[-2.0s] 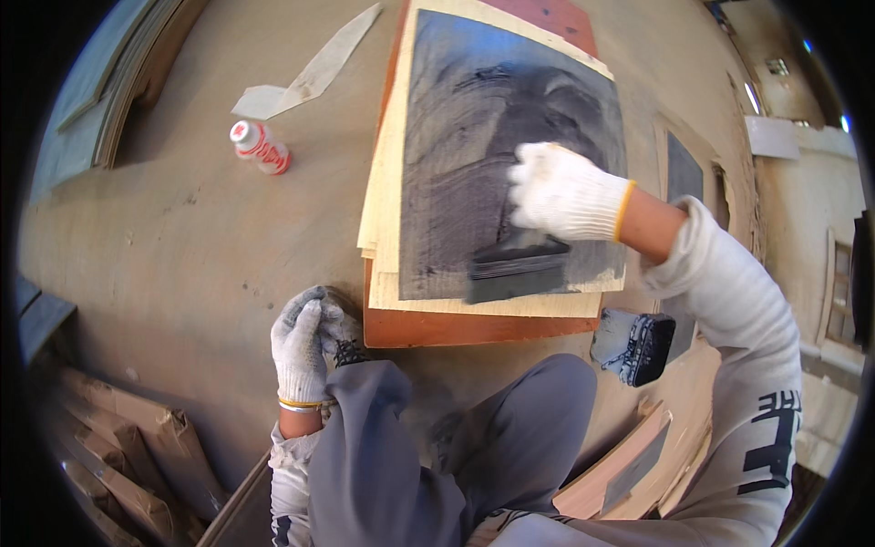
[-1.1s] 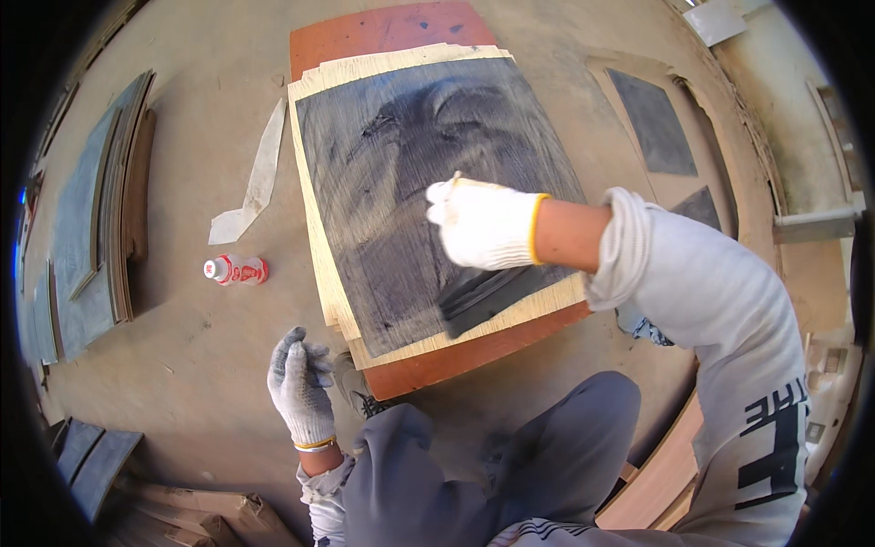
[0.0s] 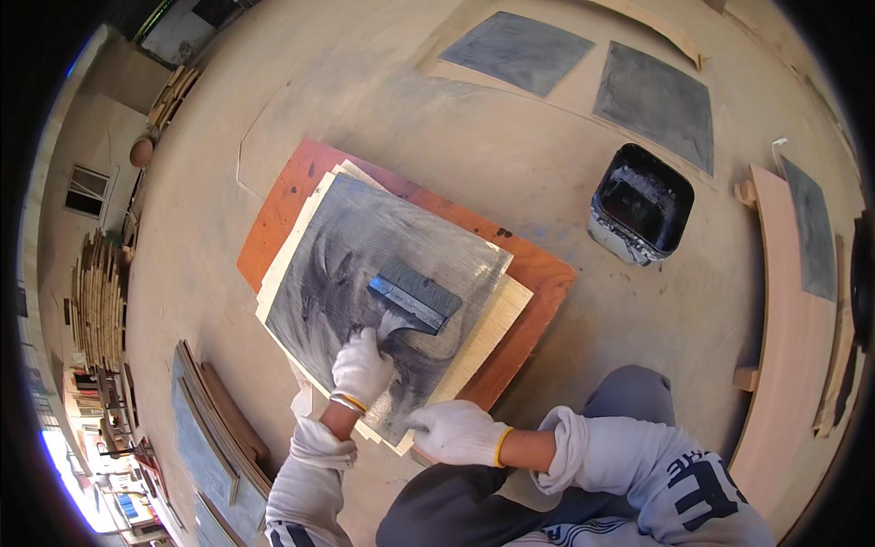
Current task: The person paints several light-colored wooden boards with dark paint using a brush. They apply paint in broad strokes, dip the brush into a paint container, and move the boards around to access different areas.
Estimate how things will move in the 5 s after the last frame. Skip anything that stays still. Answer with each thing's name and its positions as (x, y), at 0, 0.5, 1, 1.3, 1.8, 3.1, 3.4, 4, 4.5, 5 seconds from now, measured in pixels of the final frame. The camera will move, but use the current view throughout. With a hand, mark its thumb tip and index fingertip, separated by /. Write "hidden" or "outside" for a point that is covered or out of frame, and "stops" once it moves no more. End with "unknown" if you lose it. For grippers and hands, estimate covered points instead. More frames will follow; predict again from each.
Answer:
wide paintbrush with blue band: (406, 306) (458, 258) (456, 270) (452, 269) (428, 261) (555, 179) (690, 206) (812, 305) (782, 376) (775, 381)
thin wooden board, fully dark-painted: (383, 294) (401, 300) (406, 297) (410, 293) (411, 296) (377, 304) (366, 308) (351, 287) (760, 169) (783, 231)
left hand: (384, 351)/(373, 341) (413, 258)/(415, 242) (412, 255)/(419, 239) (412, 256)/(412, 245) (388, 252)/(386, 242) (386, 433)/(399, 421) (363, 428)/(386, 407) (310, 412)/(324, 383) (645, 215)/(646, 198) (719, 237)/(721, 238)
right hand: (417, 431)/(414, 423) (399, 422)/(388, 407) (390, 424)/(378, 412) (391, 418)/(381, 411) (379, 421)/(377, 407) (543, 248)/(544, 237) (672, 270)/(670, 259) (784, 360)/(782, 346) (755, 396)/(755, 391) (753, 399)/(750, 394)

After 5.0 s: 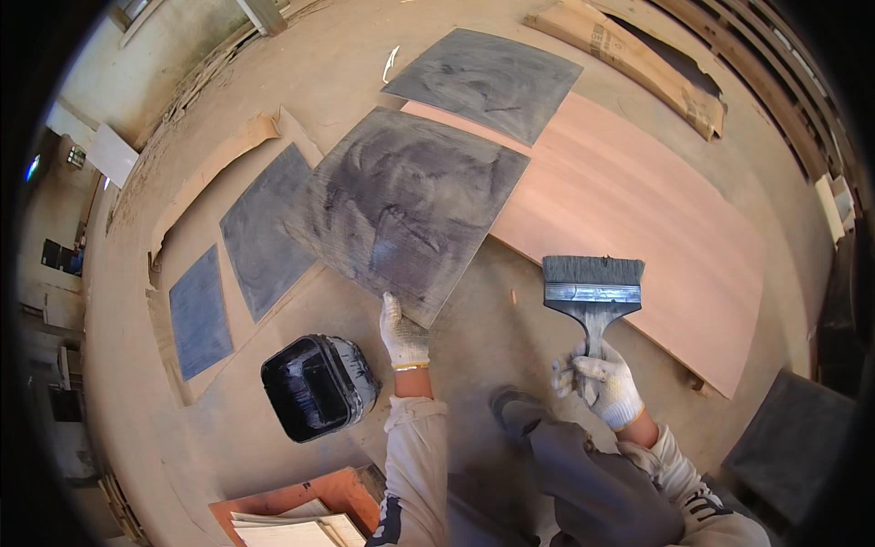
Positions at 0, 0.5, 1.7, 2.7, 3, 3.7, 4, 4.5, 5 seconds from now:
wide paintbrush with blue band: (593, 297) (580, 299) (322, 373) (337, 348) (331, 357) (300, 337) (301, 346) outside outside
thin wooden board, fully dark-painted: (403, 208) (408, 186) (371, 207) stops
thin light wood-grain board: (290, 535) (290, 535) (330, 544) (327, 530) (327, 531) (329, 534) (329, 529) (337, 517) (341, 526)
left hand: (387, 293)/(397, 279) (392, 264)/(406, 256) outside outside outside outside outside outside outside
right hand: (583, 358)/(577, 352) (574, 359)/(569, 353) (326, 359)/(325, 352) (337, 344)/(332, 337) (328, 343)/(328, 344) (318, 324)/(321, 330) (316, 334)/(317, 339) (347, 541)/(330, 542) outside

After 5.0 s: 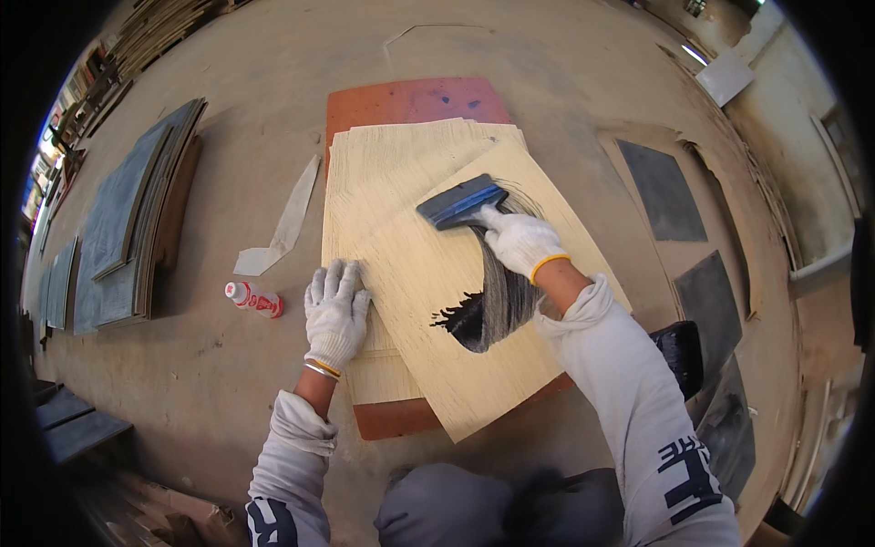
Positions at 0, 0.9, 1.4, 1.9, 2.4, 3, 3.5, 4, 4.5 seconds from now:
wide paintbrush with blue band: (465, 208) (468, 212) (481, 168) (555, 287) (536, 302) (569, 356) (559, 350) (556, 350) (587, 336)
left hand: (362, 297)/(353, 270) (372, 304)/(355, 269) (373, 301)/(354, 267) (366, 306)/(347, 271) (358, 303)/(341, 267) (356, 301)/(339, 265) (356, 289)/(339, 257) (365, 285)/(349, 253) (364, 284)/(347, 256)
right hand: (491, 228)/(490, 217) (493, 243)/(482, 222) (501, 191)/(495, 179) (583, 323)/(578, 297) (567, 334)/(558, 309) (595, 394)/(588, 362) (582, 391)/(581, 358) (584, 377)/(573, 354) (615, 367)/(606, 340)

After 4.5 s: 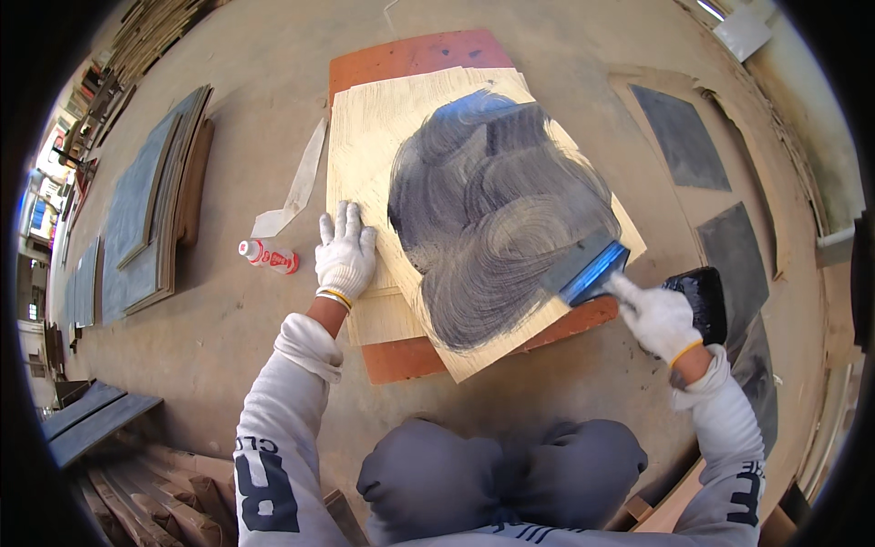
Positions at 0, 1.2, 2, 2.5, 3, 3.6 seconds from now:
wide paintbrush with blue band: (595, 273) (521, 183) (576, 186) (603, 217) (542, 143) (513, 130)
left hand: (369, 230)/(351, 206) (363, 240)/(343, 219) (363, 236)/(343, 216) (354, 238)/(336, 217) (357, 239)/(336, 220) (351, 248)/(330, 226)
right hand: (626, 307)/(615, 278) (538, 212)/(543, 192) (554, 195)/(549, 196) (578, 216)/(572, 218) (516, 135)/(504, 134) (484, 124)/(473, 122)

